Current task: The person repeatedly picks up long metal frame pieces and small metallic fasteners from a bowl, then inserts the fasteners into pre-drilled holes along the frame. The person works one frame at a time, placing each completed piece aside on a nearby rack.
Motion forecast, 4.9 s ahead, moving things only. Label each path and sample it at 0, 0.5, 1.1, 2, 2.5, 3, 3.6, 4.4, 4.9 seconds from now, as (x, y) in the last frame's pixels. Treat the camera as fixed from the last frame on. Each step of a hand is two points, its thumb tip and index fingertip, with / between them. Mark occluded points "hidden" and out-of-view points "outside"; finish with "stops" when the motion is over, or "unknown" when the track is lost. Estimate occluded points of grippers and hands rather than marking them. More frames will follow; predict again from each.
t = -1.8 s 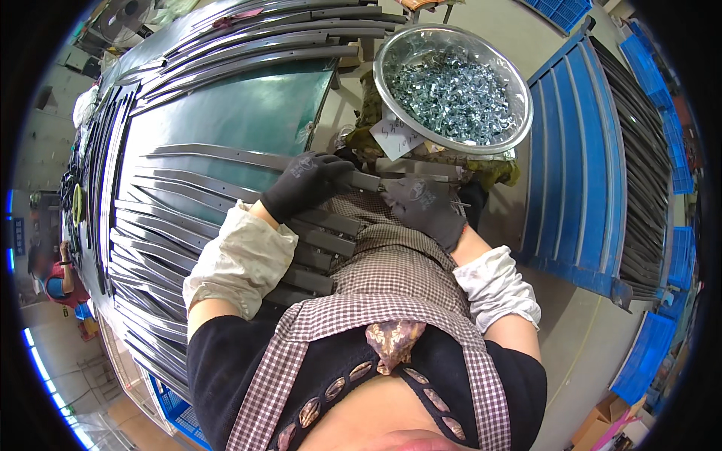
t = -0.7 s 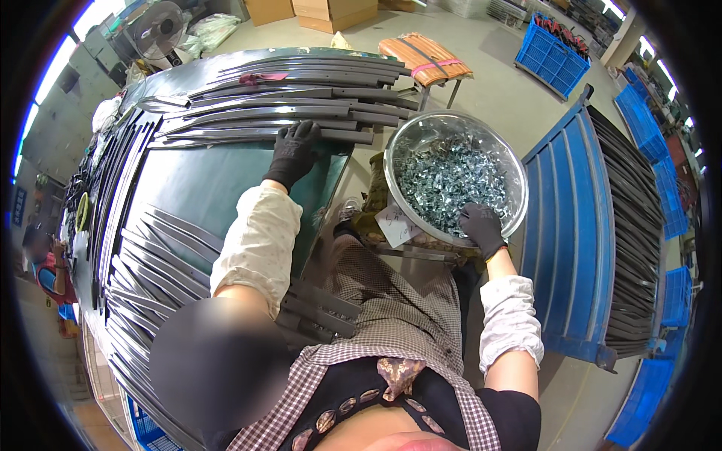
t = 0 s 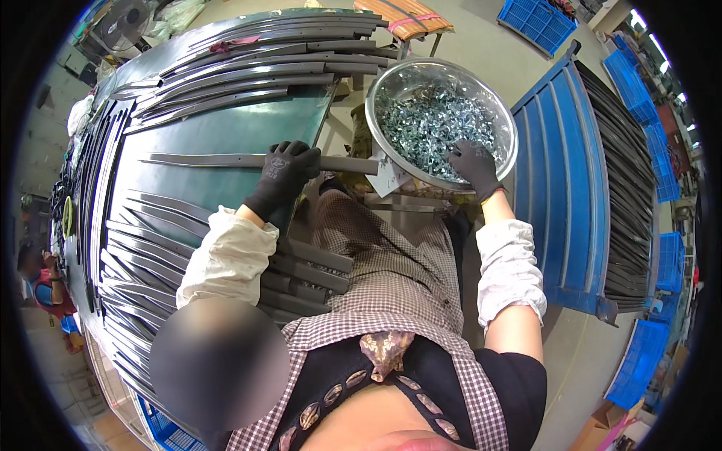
curved dark metal tube: (257, 161) (257, 184) (263, 188) (267, 187) (266, 187) (265, 187) (239, 199) hidden hidden
curved dark metal tube: hidden hidden hidden hidden hidden hidden hidden (227, 100) (234, 128)
curved dark metal tube: hidden hidden hidden hidden hidden hidden hidden (263, 80) (267, 118)
flat metal insertion tool: hidden hidden (410, 235) (424, 224) (413, 216) (422, 230) hidden hidden hidden
small silver spring clip: hidden (458, 144) (376, 232) (392, 208) hidden hidden hidden hidden hidden
left hand: (314, 172)/(317, 152) (321, 204)/(328, 180) (360, 254)/(368, 242) (348, 209)/(353, 180) (344, 215)/(347, 192) (345, 216)/(348, 193) (343, 220)/(358, 200) (271, 83)/(256, 66) (280, 115)/(268, 108)
right hand: (445, 156)/(457, 153) (456, 147)/(458, 145) (374, 249)/(371, 231) (394, 228)/(397, 205) (384, 215)/(387, 202) (392, 228)/(393, 220) (446, 205)/(450, 201) (447, 167)/(455, 155) (451, 160)/(452, 158)

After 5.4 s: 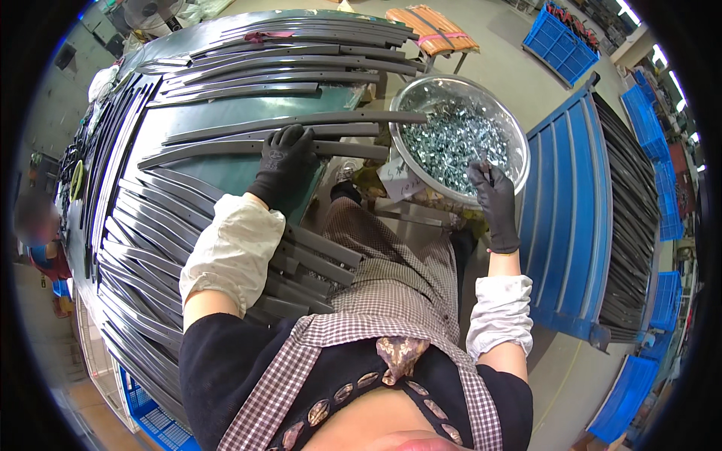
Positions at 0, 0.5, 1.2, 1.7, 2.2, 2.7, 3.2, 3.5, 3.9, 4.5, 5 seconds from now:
curved dark metal tube: (259, 147) (271, 172) (280, 175) (280, 175) (280, 175) (280, 175) (282, 181) stops
flat metal insertion tool: hidden (460, 236) (417, 247) (411, 253) (414, 263) (420, 260) (433, 229) (424, 224) (437, 241) stops
small silver spring clip: hidden hidden (404, 238) (397, 244) (392, 249) (389, 249) (402, 217) hidden hidden hidden hidden
left hand: (312, 156)/(311, 131) (319, 181)/(326, 165) (387, 260)/(393, 240) (389, 264)/(393, 255) (384, 257)/(389, 251) (379, 246)/(383, 234) (360, 216)/(369, 195) (361, 218)/(368, 199) (364, 217)/(369, 197) (362, 218)/(368, 199) (358, 212)/(370, 190)
right hand: (474, 174)/(471, 166) (458, 222)/(455, 214) (402, 244)/(404, 219) (393, 258)/(393, 229) (388, 275)/(393, 235) (396, 263)/(400, 235) (413, 223)/(415, 204) (399, 222)/(401, 206) (418, 236)/(420, 230) (406, 233)/(412, 231) (413, 230)/(416, 227)

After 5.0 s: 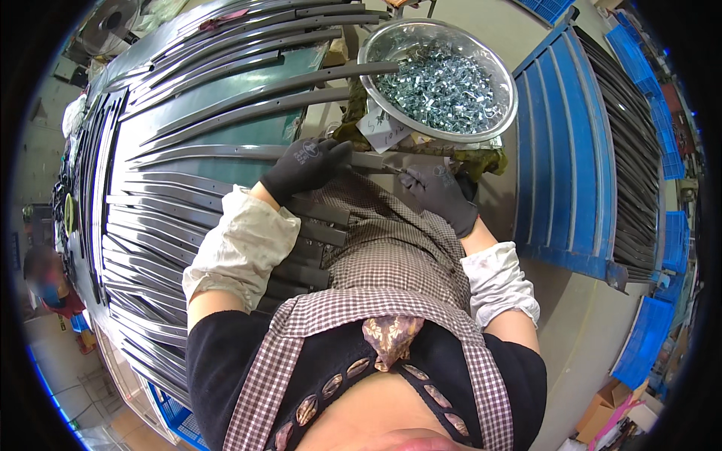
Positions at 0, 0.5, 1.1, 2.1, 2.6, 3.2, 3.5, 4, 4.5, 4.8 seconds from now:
flat metal insertion tool: (429, 183) (426, 176) (425, 170) (425, 180) (433, 179) (420, 175) (419, 181) (418, 174) (430, 177) (470, 150)
left hand: (342, 169)/(350, 144) (344, 167)/(351, 144) (346, 168)/(352, 145) (348, 171)/(352, 160) (350, 169)/(355, 153) (348, 171)/(351, 159) (345, 175)/(349, 162) (348, 171)/(352, 159) (344, 165)/(347, 152) (343, 168)/(344, 151)
right hand: (402, 178)/(406, 175) (405, 175)/(406, 171) (397, 173)/(400, 169) (408, 180)/(405, 168) (411, 179)/(412, 175) (398, 185)/(396, 183) (394, 192)/(398, 191) (401, 180)/(401, 173) (407, 178)/(414, 175) (479, 122)/(452, 138)

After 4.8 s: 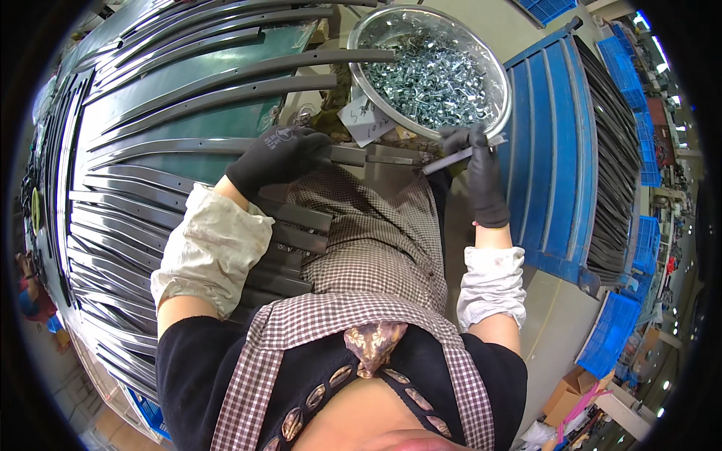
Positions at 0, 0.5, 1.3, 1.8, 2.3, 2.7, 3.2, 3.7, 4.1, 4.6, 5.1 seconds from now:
curved dark metal tube: (229, 145) (223, 142) (223, 140) (218, 141) (216, 140) (213, 140) (212, 139) (222, 140) (222, 140) (227, 140) (228, 138)
flat metal insertion tool: (464, 154) (419, 177) (477, 168) hidden hidden hidden hidden (395, 203) (392, 192) (397, 171) (401, 167)
small silver spring clip: hidden hidden hidden hidden hidden hidden (449, 79) (367, 177) (357, 181) (356, 167) hidden
left hand: (324, 164)/(326, 144) (316, 165)/(322, 139) (316, 159)/(320, 136) (317, 161)/(323, 135) (320, 162)/(324, 134) (320, 160)/(323, 135) (324, 153)/(329, 127) (340, 191)/(358, 173) (337, 187)/(354, 170) (313, 165)/(324, 137) (318, 161)/(325, 135)
right hand: (478, 127)/(444, 139) (441, 174)/(419, 169) (502, 148)/(477, 152) (411, 92)/(419, 90) (421, 89)/(427, 90) (407, 95)/(404, 86) (436, 87)/(440, 83) (371, 187)/(364, 176) (360, 198)/(355, 171) (366, 171)/(368, 148) (377, 163)/(380, 157)

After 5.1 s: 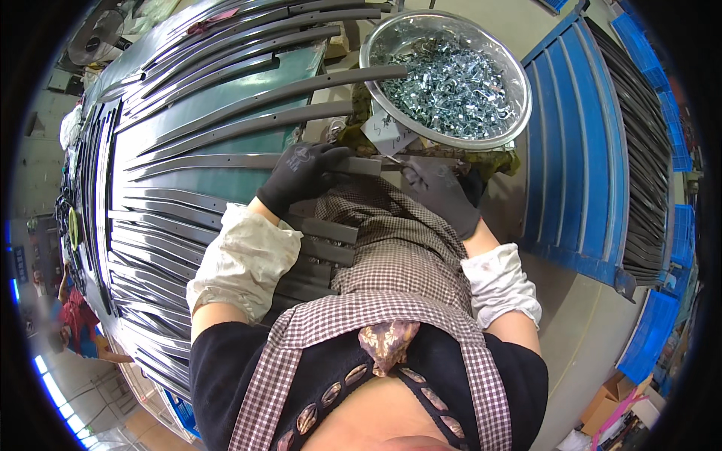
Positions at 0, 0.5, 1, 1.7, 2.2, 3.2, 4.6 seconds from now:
flat metal insertion tool: (426, 177) (430, 185) (425, 177) (428, 180) (431, 170) (434, 177) (449, 172)
right hand: (403, 175)/(406, 169) (406, 184)/(407, 173) (391, 181)/(393, 173) (401, 181)/(404, 171) (401, 184)/(394, 166) (409, 179)/(409, 171) (431, 169)/(427, 170)

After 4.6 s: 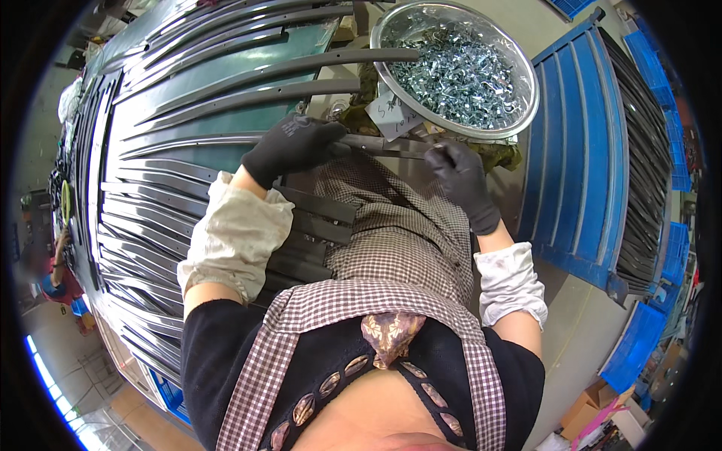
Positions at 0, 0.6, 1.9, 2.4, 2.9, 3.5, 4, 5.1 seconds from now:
curved dark metal tube: (250, 138) (184, 177) (231, 183) (234, 179) (228, 183) (233, 181) (231, 180) (202, 226)
flat metal insertion tool: (451, 157) (485, 202) (469, 229) (468, 229) (463, 226) (446, 208) (431, 194) (445, 292)
left hand: (337, 152)/(342, 133) (248, 192)/(233, 144) (347, 215)/(338, 174) (343, 206)/(343, 176) (340, 217)/(336, 180) (345, 212)/(333, 175) (337, 199)/(325, 169) (236, 261)/(235, 179)
right hand: (433, 152)/(429, 153) (554, 218)/(508, 214) (450, 201)/(421, 221) (462, 209)/(439, 226) (466, 203)/(442, 224) (458, 179)/(437, 206) (438, 162)/(424, 188) (372, 279)/(361, 265)

